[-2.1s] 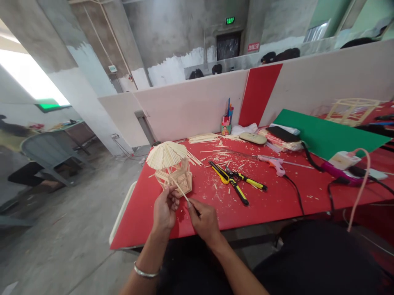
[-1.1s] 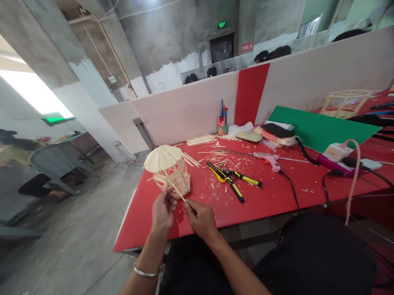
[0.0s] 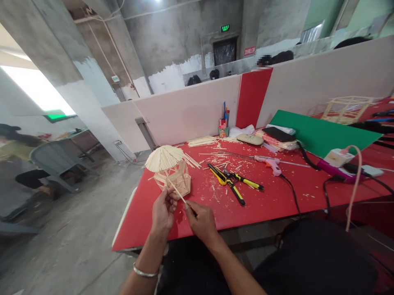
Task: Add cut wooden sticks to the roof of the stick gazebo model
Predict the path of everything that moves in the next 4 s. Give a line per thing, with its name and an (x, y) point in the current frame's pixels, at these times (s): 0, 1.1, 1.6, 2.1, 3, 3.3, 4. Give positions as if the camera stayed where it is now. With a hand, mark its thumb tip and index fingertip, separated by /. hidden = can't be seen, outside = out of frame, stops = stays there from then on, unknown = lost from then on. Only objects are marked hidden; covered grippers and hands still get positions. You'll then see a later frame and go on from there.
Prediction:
thin wooden stick: (177, 190) (181, 187) (183, 187) stops
left hand: (169, 187)/(174, 189) (167, 180)/(168, 175) (169, 178)/(174, 173) (169, 177)/(175, 173) (169, 179)/(175, 174) stops
right hand: (187, 205)/(182, 203) (190, 201)/(184, 198) (190, 196)/(184, 196) (191, 196)/(185, 196) (191, 197)/(185, 198) (191, 197)/(186, 197) (191, 196)/(187, 188)

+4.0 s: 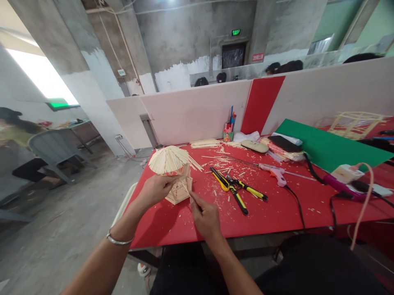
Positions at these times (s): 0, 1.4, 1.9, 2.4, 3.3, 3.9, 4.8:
thin wooden stick: (186, 188) (187, 183) (187, 183) (186, 182) (180, 185) (179, 184) (173, 173)
left hand: (173, 181)/(180, 176) (173, 180)/(177, 176) (174, 180)/(177, 178) (174, 181)/(178, 181) (170, 182)/(176, 180) (169, 182)/(175, 181) (168, 176)/(170, 177)
right hand: (193, 200)/(189, 191) (192, 196)/(188, 188) (192, 194)/(188, 189) (190, 189)/(188, 190) (183, 192)/(181, 198) (183, 192)/(181, 197) (184, 173)/(183, 171)

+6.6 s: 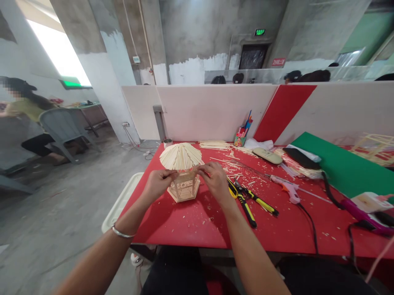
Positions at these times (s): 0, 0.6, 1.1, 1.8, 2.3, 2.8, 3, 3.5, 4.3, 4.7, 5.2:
thin wooden stick: (185, 172) (183, 177) (174, 185) (176, 175) (183, 173) stops
left hand: (177, 174)/(177, 173) (170, 181)/(170, 187) (168, 185)/(168, 184) (168, 178)/(172, 176) (173, 176)/(178, 175) stops
right hand: (197, 169)/(195, 169) (197, 174)/(196, 169) (196, 191)/(191, 190) (238, 195)/(235, 190) (211, 182)/(207, 175) (194, 172)/(189, 170) stops

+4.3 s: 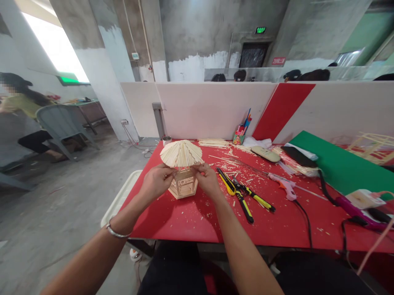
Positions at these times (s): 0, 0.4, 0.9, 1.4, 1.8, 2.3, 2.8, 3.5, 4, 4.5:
right hand: (192, 169)/(188, 168) (193, 169)/(189, 167) (193, 169)/(188, 167) (193, 169)/(189, 167) (193, 169)/(188, 167) (192, 170)/(188, 168) (191, 171)/(187, 168) (191, 171)/(186, 168) (193, 173)/(188, 167) (206, 173)/(208, 168)

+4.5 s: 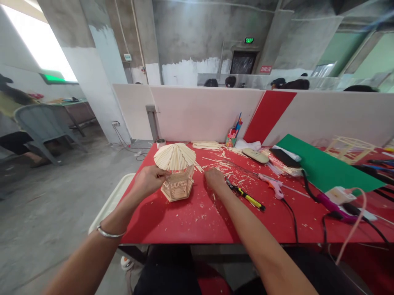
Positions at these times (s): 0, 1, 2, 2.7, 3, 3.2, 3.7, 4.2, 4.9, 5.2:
thin wooden stick: hidden (198, 192) (198, 191) (199, 192) (198, 191) (198, 192) (199, 192) (198, 192) (186, 196) (176, 201)
right hand: (201, 176)/(203, 170) (208, 207)/(206, 201) (209, 206)/(205, 199) (209, 208)/(205, 200) (209, 208)/(204, 199) (209, 208)/(204, 200) (209, 208)/(203, 200) (209, 209)/(203, 200) (194, 218)/(189, 208) (177, 222)/(175, 217)

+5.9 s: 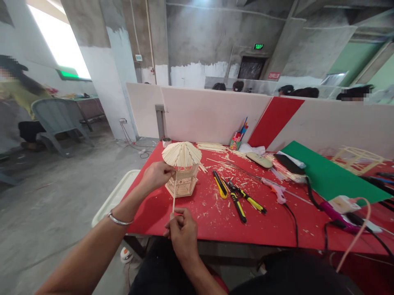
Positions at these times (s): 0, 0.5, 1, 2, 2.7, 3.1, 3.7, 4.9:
thin wooden stick: (174, 196) (178, 196) (193, 194) (195, 194) (195, 193) (196, 194) (248, 180) (241, 185)
right hand: (173, 214)/(173, 212) (179, 215)/(178, 212) (194, 210)/(193, 207) (198, 209)/(196, 206) (198, 209)/(196, 206) (199, 210)/(196, 207) (256, 190)/(256, 189) (234, 203)/(245, 193)

